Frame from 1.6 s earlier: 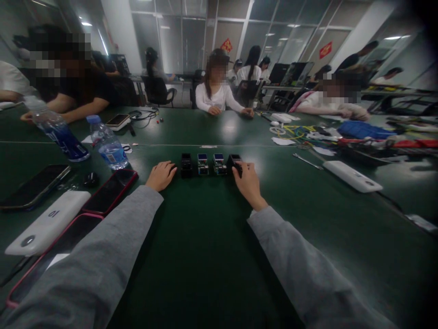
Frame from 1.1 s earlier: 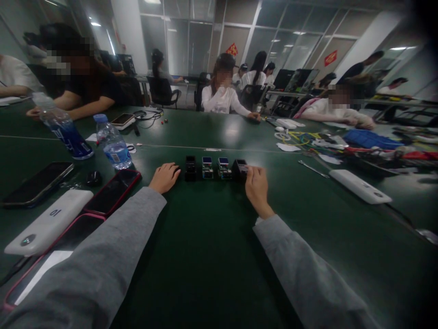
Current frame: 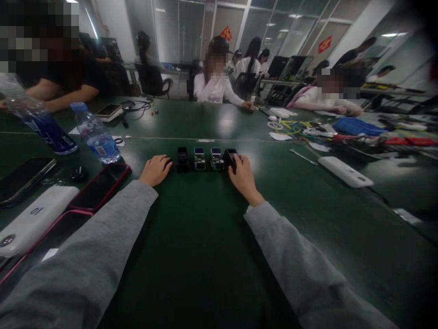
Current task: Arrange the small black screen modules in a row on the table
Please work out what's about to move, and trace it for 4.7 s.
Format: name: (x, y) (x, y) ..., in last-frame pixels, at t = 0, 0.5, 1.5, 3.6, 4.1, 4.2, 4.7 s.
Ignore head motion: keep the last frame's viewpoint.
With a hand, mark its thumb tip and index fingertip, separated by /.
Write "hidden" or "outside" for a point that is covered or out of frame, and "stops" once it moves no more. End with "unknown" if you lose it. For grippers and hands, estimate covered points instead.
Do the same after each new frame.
black plastic module case: (231, 159) (232, 158) (235, 159) hidden (394, 252) stops
right hand: (231, 167)/(233, 154) (234, 162)/(237, 154) (236, 159)/(241, 157) (318, 207)/(342, 177) (211, 164)/(214, 150) (213, 165)/(214, 152) (213, 166)/(219, 150)

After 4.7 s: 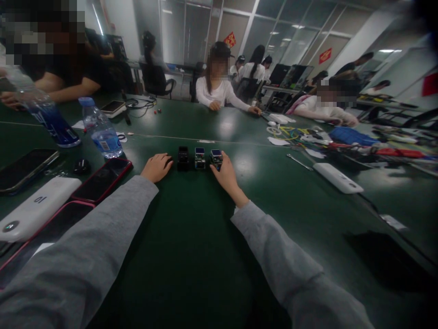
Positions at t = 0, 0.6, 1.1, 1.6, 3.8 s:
right hand: (213, 166)/(219, 151) (220, 159)/(221, 156) (221, 160)/(223, 153) (216, 157)/(224, 152) (277, 190)/(281, 171)

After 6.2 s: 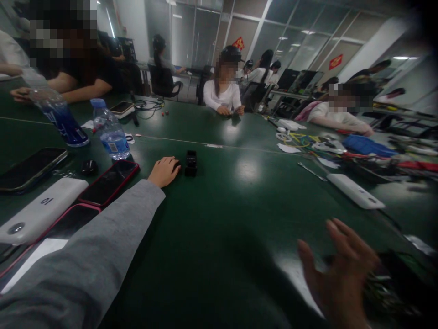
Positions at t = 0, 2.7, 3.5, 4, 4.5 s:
black plastic module case: (191, 164) (319, 237) (195, 165) stops
black plastic module case: (407, 274) (407, 274) (407, 274) (350, 244) (321, 229)
right hand: (279, 234)/(305, 215) (314, 248)/(325, 222) (194, 179)/(206, 157) unknown

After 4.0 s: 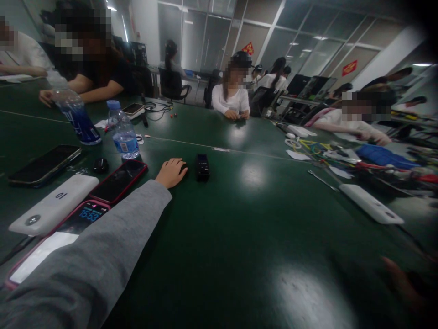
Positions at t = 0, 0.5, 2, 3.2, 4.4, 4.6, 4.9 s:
green circuit board with screen: hidden (335, 234) (228, 168) hidden hidden hidden hidden
black plastic module case: (365, 261) (334, 244) (229, 173) (228, 170) (247, 170) (254, 173) (254, 172)

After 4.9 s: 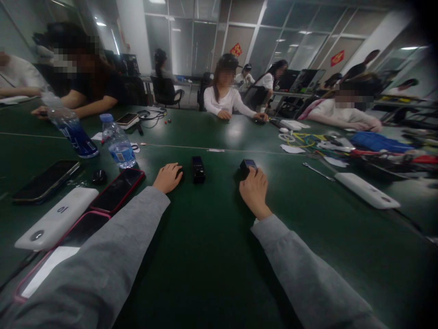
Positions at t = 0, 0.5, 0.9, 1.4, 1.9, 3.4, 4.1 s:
black plastic module case: (198, 170) (198, 170) (198, 170) (196, 170) (222, 159) (214, 168) (214, 168)
left hand: (182, 173)/(182, 168) (182, 173)/(183, 168) (182, 173)/(183, 168) (182, 173)/(183, 168) (183, 172)/(183, 168) (193, 184)/(189, 169) (191, 181)/(189, 169)
right hand: (246, 181)/(251, 168) (244, 179)/(251, 168) (215, 177)/(225, 162) (193, 181)/(194, 165) (217, 170)/(223, 154) (199, 186)/(195, 172) (245, 174)/(259, 163)

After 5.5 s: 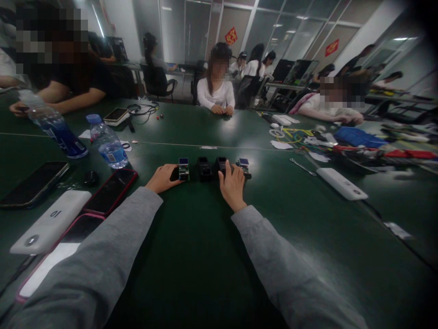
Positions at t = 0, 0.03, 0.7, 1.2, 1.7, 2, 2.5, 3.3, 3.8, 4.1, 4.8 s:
green circuit board with screen: (244, 168) (244, 168) (244, 168) (244, 168) (243, 169) (235, 170) stops
right hand: (220, 172)/(225, 161) (220, 172)/(224, 161) (215, 176)/(213, 164) (219, 174)/(220, 167) (240, 173)/(246, 164) (233, 175)/(237, 165) (236, 177)/(241, 167) (234, 178)/(235, 169) (234, 179)/(235, 169) (234, 179)/(234, 169) (235, 178)/(237, 167)

